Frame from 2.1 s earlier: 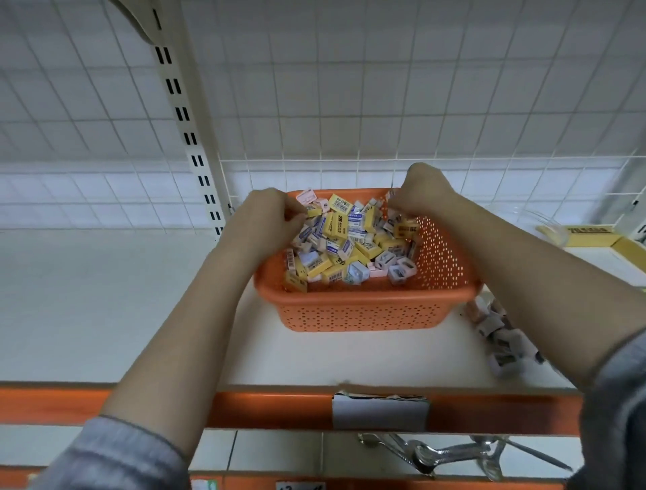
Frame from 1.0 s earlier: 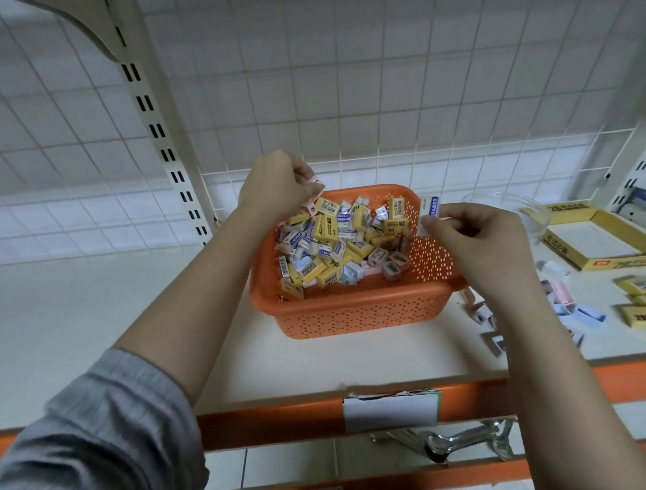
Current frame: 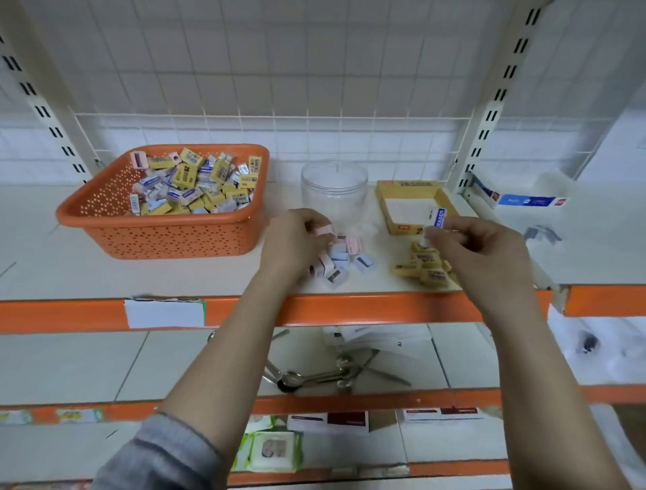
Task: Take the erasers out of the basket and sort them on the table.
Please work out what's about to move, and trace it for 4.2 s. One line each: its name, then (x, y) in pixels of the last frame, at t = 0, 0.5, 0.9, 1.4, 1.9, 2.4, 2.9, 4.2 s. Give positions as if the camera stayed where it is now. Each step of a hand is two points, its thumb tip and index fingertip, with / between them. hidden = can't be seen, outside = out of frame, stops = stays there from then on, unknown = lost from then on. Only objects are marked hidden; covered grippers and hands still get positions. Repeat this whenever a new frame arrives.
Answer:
white eraser with blue label: (436, 221) (458, 232) (570, 241) (582, 247) stops
left hand: (329, 235)/(329, 225) (347, 217)/(350, 214) (436, 220)/(438, 224) (465, 225)/(466, 223) (360, 170)/(367, 167) (116, 163)/(130, 159) (98, 174)/(112, 172) (139, 160)/(145, 150)
right hand: (431, 226)/(430, 224) (454, 235)/(456, 233) (566, 240)/(575, 235) (587, 242)/(587, 255) (484, 201)/(476, 209) (232, 161)/(231, 159) (182, 172)/(188, 173) (202, 160)/(216, 154)

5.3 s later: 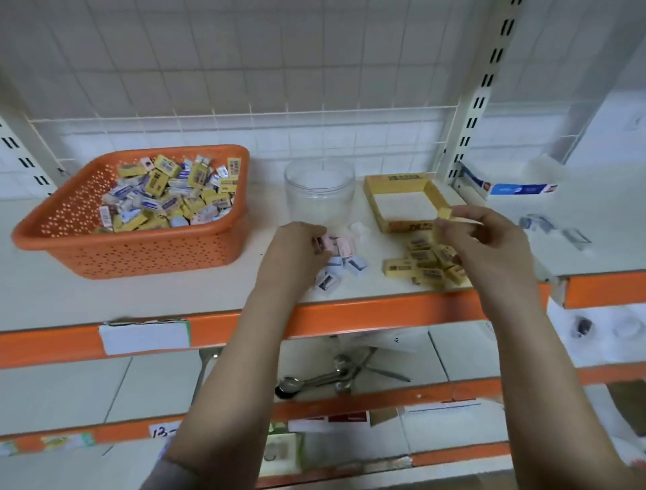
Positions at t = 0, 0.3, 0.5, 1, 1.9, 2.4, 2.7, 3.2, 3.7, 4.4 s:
pink pencil sharpener: (319, 243) (333, 244) hidden hidden hidden hidden hidden hidden hidden hidden
yellow 2B eraser: (442, 220) (460, 225) (475, 227) (461, 233) hidden hidden hidden hidden hidden hidden
yellow 2B eraser: (198, 175) (198, 175) (198, 175) (198, 175) (198, 175) (198, 175) (195, 177) (183, 156) (192, 185) (258, 178)
left hand: (326, 251)/(323, 228) (323, 242)/(330, 230) (354, 221)/(358, 209) (377, 214)/(381, 205) (114, 164)/(128, 156) (61, 178)/(80, 169) (64, 179)/(84, 170) (142, 153)/(155, 147) (171, 169)/(180, 156) (164, 173)/(167, 161)
right hand: (439, 218)/(445, 207) (457, 222)/(459, 210) (472, 228)/(480, 217) (457, 228)/(463, 229) (234, 164)/(232, 156) (185, 163)/(205, 164) (186, 173)/(193, 167) (154, 145)/(181, 144) (170, 173)/(182, 168) (246, 177)/(253, 154)

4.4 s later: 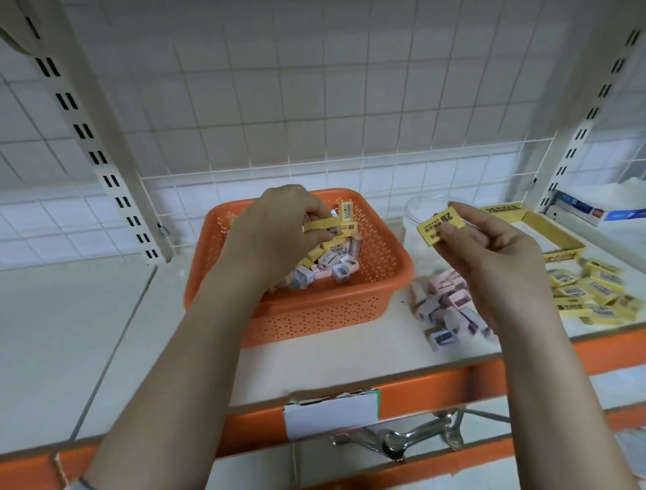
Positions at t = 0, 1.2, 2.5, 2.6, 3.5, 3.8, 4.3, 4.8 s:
yellow 2B eraser: (440, 225) (629, 290) hidden hidden hidden hidden hidden hidden
yellow 2B eraser: (321, 224) (548, 273) hidden hidden hidden hidden hidden hidden
yellow 2B eraser: (348, 228) (348, 228) (348, 228) (348, 228) (333, 229) (334, 211) (379, 224) (377, 234)
left hand: (334, 226)/(330, 213) (553, 272)/(544, 265) (327, 222)/(330, 221) (289, 227)/(296, 228) (248, 234)/(257, 236) (262, 218)/(266, 228) (318, 210)/(308, 196) (310, 196)/(309, 193)
right hand: (440, 225)/(447, 201) (638, 278)/(628, 273) (462, 224)/(453, 223) (419, 223)/(413, 221) (339, 225)/(331, 220) (337, 208)/(327, 198) (382, 224)/(385, 214) (381, 234)/(385, 224)

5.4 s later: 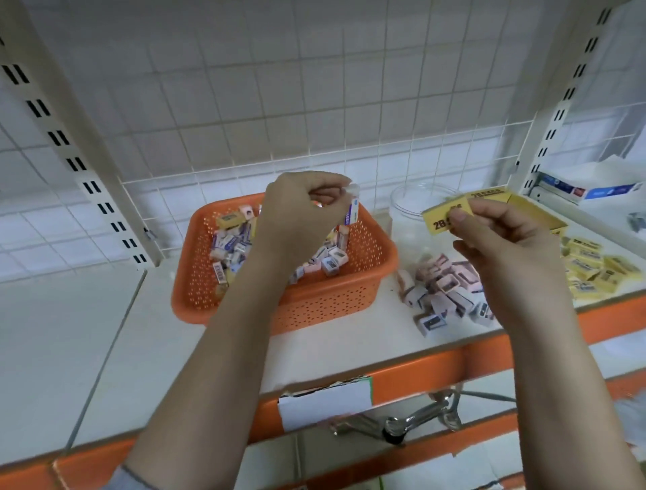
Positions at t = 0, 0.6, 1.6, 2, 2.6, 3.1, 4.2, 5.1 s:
yellow 2B eraser: (447, 214) outside (629, 267) (629, 267) (629, 267) hidden hidden hidden
white eraser with blue label: (351, 206) (616, 279) outside outside outside hidden hidden hidden
yellow 2B eraser: (332, 204) (332, 204) (332, 204) (332, 204) (332, 204) (332, 204) (327, 198) (376, 219)
left hand: (346, 193)/(350, 180) (584, 265)/(581, 247) (634, 201)/(634, 197) outside (640, 186)/(643, 192) (359, 218)/(366, 221) (241, 225)/(249, 226) (307, 201)/(294, 202)
right hand: (451, 210)/(459, 204) outside outside outside outside (481, 223)/(473, 213) (326, 201)/(318, 191) (365, 225)/(370, 208)

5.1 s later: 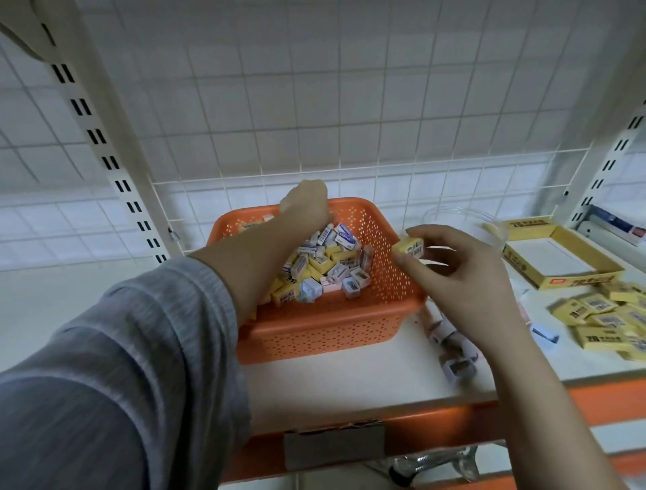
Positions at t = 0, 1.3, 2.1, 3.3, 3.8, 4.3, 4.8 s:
yellow 2B eraser: (408, 249) outside outside hidden hidden hidden hidden
white eraser with blue label: hidden (517, 319) outside outside stops
left hand: (333, 216)/(320, 217) (509, 285)/(503, 305) outside outside (419, 239)/(434, 239) (217, 260)/(232, 259) (232, 243)/(247, 241)
right hand: (395, 253)/(403, 236) outside outside outside (572, 286)/(556, 267) (346, 252)/(346, 235) (345, 240)/(351, 238)

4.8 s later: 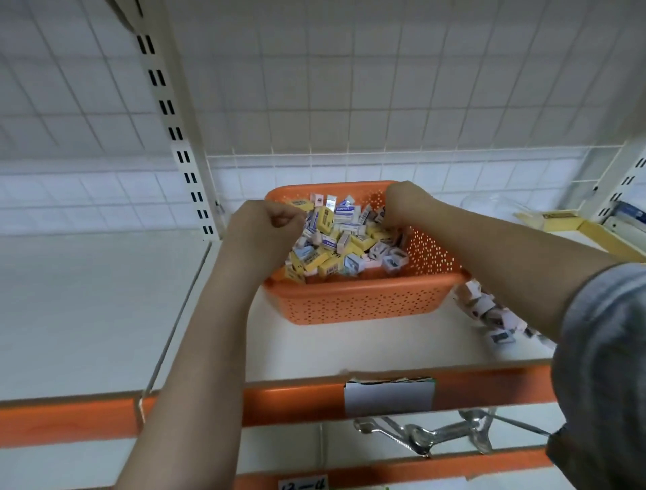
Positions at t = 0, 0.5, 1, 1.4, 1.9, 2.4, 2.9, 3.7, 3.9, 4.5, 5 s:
white eraser with blue label: (382, 214) (384, 203) (415, 209) (435, 229) outside outside outside outside hidden hidden hidden
pink pencil sharpener: (317, 199) (317, 199) (322, 199) (350, 182) (504, 229) (536, 281) hidden hidden hidden hidden hidden
left hand: (298, 212)/(310, 211) (311, 189)/(315, 185) (330, 202)/(321, 198) (358, 175)/(354, 167) (494, 229)/(501, 210) (532, 288)/(534, 269) (594, 257)/(592, 251) outside outside (493, 189)/(489, 185) (323, 208)/(331, 206)
right hand: (386, 220)/(395, 218) (389, 202)/(395, 202) (411, 210)/(418, 204) (433, 226)/(435, 222) (642, 262)/outside outside outside outside outside (601, 193)/(595, 184) (400, 202)/(399, 198)

